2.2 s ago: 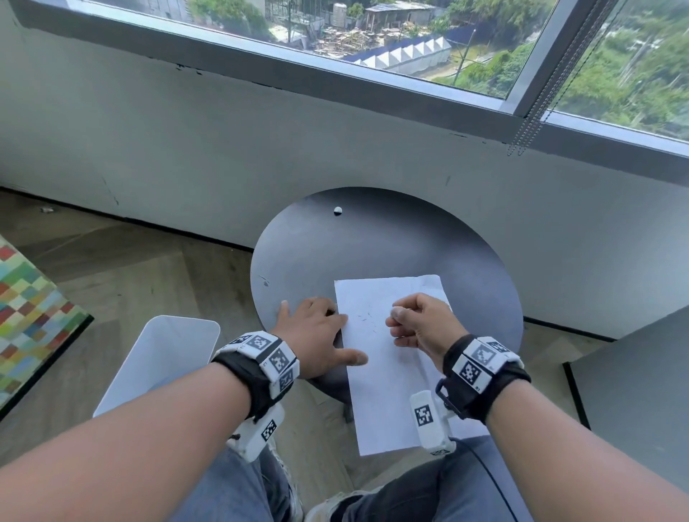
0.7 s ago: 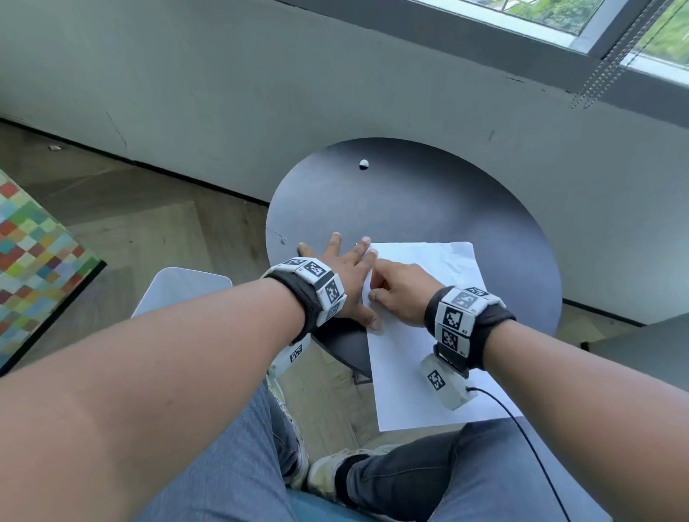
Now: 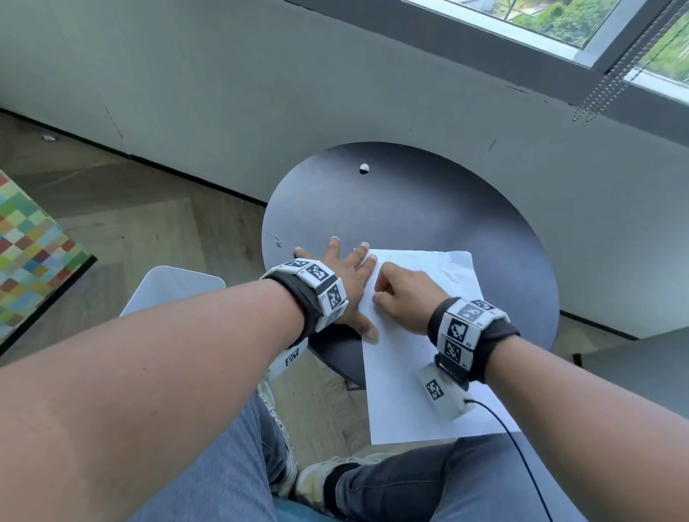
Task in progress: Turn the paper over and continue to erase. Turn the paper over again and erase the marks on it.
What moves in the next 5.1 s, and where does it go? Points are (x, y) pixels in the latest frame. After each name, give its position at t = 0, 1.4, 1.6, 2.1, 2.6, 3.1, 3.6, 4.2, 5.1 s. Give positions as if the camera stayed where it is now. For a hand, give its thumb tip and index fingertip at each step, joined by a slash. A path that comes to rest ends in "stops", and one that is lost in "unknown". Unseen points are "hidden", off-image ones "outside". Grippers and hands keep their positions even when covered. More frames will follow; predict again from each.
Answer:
white sheet of paper: (418, 344) (417, 343) (415, 350) (415, 339) (419, 345) (413, 341) (426, 340) (383, 262) (370, 219)
left hand: (381, 338)/(371, 255) (380, 336)/(370, 255) (381, 337)/(371, 254) (381, 336)/(369, 254) (380, 337)/(368, 255) (380, 336)/(376, 256) (376, 335)/(368, 265) (346, 178)/(367, 133) (302, 217)/(313, 218)
right hand: (380, 293)/(382, 291) (383, 271)/(387, 269) (390, 244)/(395, 244) (378, 265)/(384, 264) (383, 296)/(385, 292) (385, 259)/(390, 259) (478, 298)/(482, 299) (465, 261)/(474, 256) (424, 261)/(432, 286)

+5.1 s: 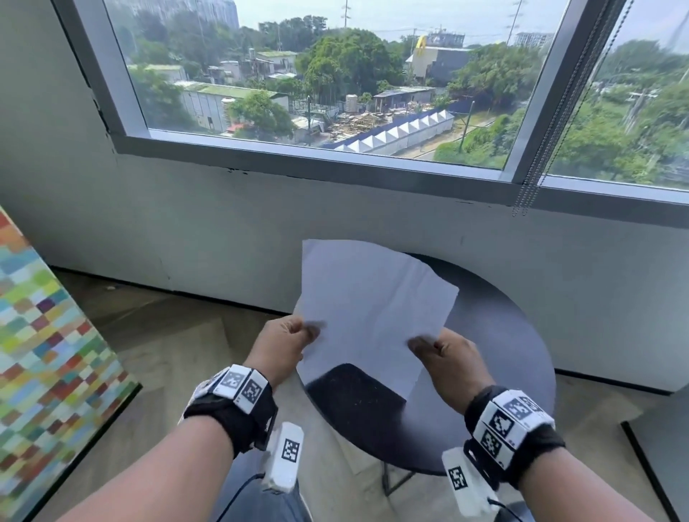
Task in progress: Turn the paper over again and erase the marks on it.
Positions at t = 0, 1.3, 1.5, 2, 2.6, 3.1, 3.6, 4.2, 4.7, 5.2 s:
white sheet of paper: (368, 314) (455, 376) (452, 374) (440, 375) (443, 374) (441, 373) (449, 375) stops
left hand: (321, 321)/(328, 320) (418, 392)/(402, 334) (416, 382)/(403, 321) (415, 387)/(396, 327) (414, 388)/(395, 325) (414, 388)/(395, 325) (415, 388)/(411, 330) (422, 392)/(419, 330) stops
right hand: (412, 339)/(422, 357) (451, 325)/(444, 320) (431, 335)/(432, 332) (405, 331)/(409, 330) (404, 335)/(407, 331) (406, 329)/(408, 326) (420, 342)/(423, 339) (431, 346)/(436, 345) (437, 331)/(441, 332) (436, 346)/(437, 346)

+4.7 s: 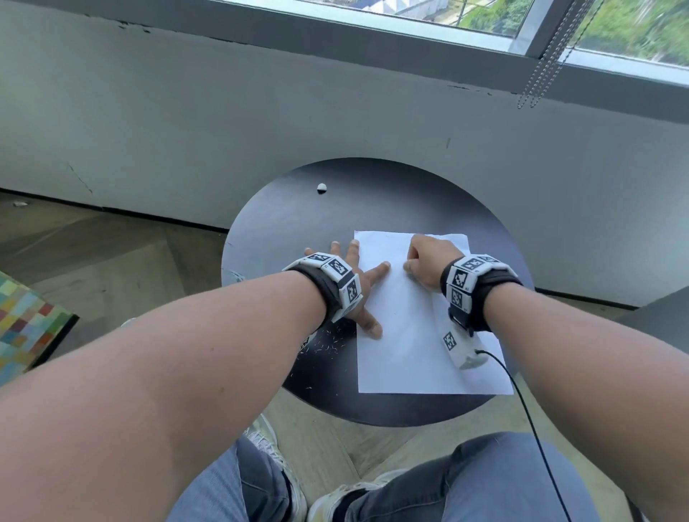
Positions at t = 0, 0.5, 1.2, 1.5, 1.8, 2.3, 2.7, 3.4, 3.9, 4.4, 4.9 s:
white sheet of paper: (420, 310) (419, 316) (408, 312) (406, 320) (417, 315) (418, 311) (414, 317) (413, 332) (396, 332) (407, 306) (421, 300)
left hand: (383, 335)/(386, 259) (382, 335)/(384, 259) (381, 336)/(378, 256) (380, 335)/(379, 256) (381, 335)/(377, 255) (381, 333)/(364, 250) (384, 333)/(361, 250) (384, 334)/(361, 251) (383, 334)/(362, 250) (382, 332)/(360, 252) (383, 284)/(368, 253)
right hand: (408, 260)/(412, 261) (405, 278)/(406, 279) (388, 243)/(391, 241) (384, 227)/(387, 225) (408, 285)/(411, 283) (407, 248)/(409, 247) (372, 278)/(377, 277) (375, 302)/(378, 299) (372, 246)/(378, 251) (413, 325)/(420, 325) (481, 341)/(474, 334)

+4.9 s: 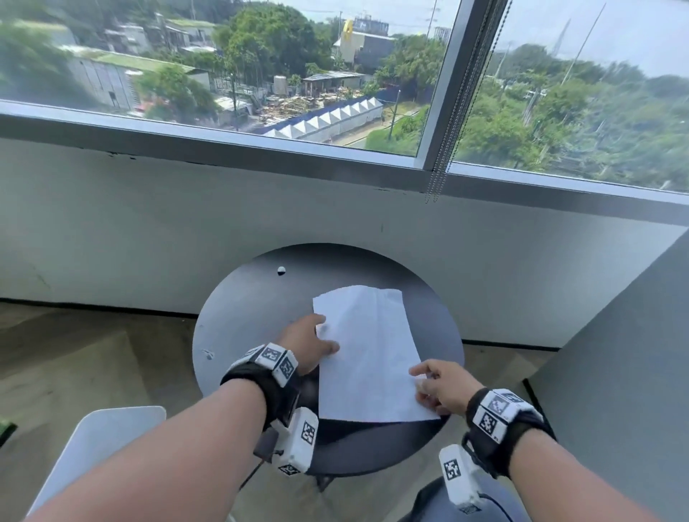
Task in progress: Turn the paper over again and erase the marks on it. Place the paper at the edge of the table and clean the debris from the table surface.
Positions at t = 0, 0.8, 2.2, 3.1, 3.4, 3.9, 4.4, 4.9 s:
white sheet of paper: (368, 355) (329, 324) (240, 274) (329, 251) (353, 246) (373, 235) (368, 252) (369, 251)
small white eraser: hidden hidden hidden hidden hidden (375, 265) (332, 306) (315, 315)
left hand: (335, 344)/(322, 320) (294, 325)/(300, 309) (167, 282)/(156, 290) (257, 278)/(251, 253) (320, 287)/(334, 257) (311, 240)/(321, 247) (311, 244)/(310, 253) (326, 247)/(319, 258)
right hand: (419, 384)/(414, 380) (371, 311)/(373, 314) (299, 259)/(305, 262) (374, 271)/(380, 280) (381, 263)/(382, 270) (376, 272)/(372, 272) (331, 314)/(333, 312) (311, 322)/(316, 322)

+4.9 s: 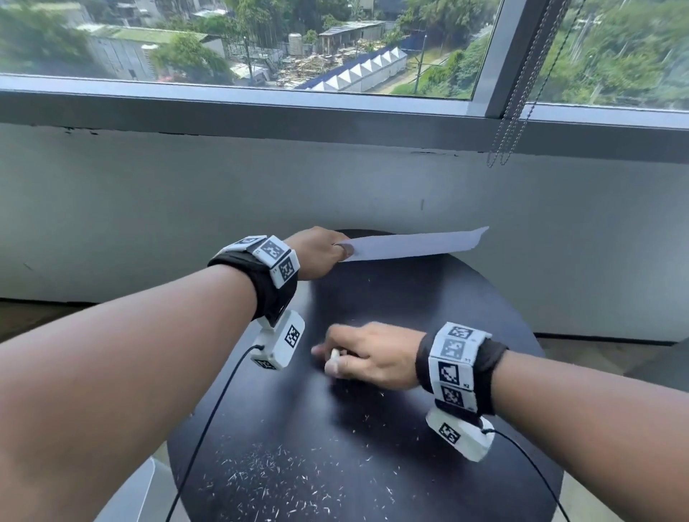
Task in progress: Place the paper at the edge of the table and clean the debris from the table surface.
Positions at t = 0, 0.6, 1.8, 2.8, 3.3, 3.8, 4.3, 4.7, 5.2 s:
white sheet of paper: (411, 245) (389, 265) (370, 273) (388, 291) (400, 267) (399, 276) stops
small white eraser: (334, 364) (373, 331) (422, 304) stops
left hand: (348, 245)/(339, 258) (346, 282)/(349, 289) (311, 317)/(328, 285) (294, 313)/(301, 296) (301, 300)/(309, 288) (320, 387)/(326, 363) (307, 395)/(313, 375) (315, 396)/(319, 347) (285, 417)/(289, 356)
right hand: (330, 365)/(337, 361) (361, 342)/(376, 341) (348, 352)/(364, 323) (374, 353)/(374, 324) (381, 314)/(382, 302) (403, 365)/(412, 346) (355, 378)/(364, 338) (319, 445)/(322, 381) (309, 481)/(295, 417)

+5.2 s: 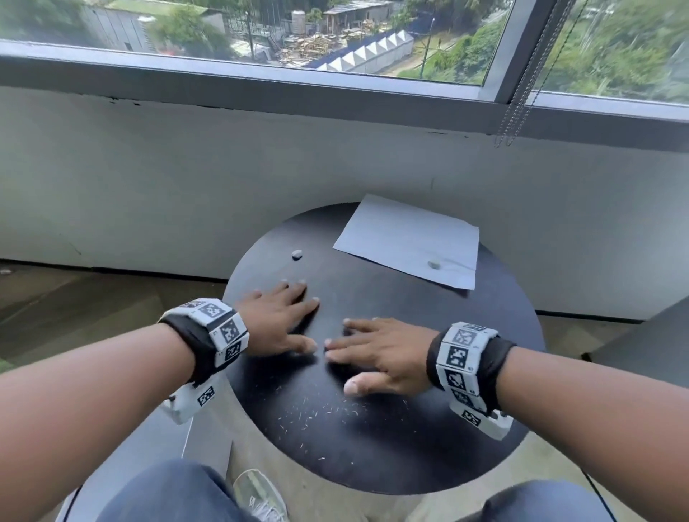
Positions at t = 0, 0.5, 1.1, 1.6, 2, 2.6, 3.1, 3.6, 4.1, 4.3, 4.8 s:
left hand: (319, 346)/(318, 303) (288, 331)/(291, 291) (307, 338)/(306, 316) (278, 366)/(259, 321) (271, 384)/(256, 325) (267, 383)/(253, 322) (298, 412)/(292, 360) (358, 353)/(369, 328) (373, 388)/(361, 385) (378, 364)/(385, 334) (400, 395)/(400, 344)
right hand: (345, 384)/(328, 345) (317, 379)/(306, 342) (355, 333)/(370, 291) (331, 350)/(346, 307) (305, 347)/(313, 303) (294, 380)/(294, 323) (305, 429)/(309, 365) (369, 386)/(401, 337) (471, 359)/(497, 345) (384, 456)/(395, 384) (437, 363)/(460, 324)

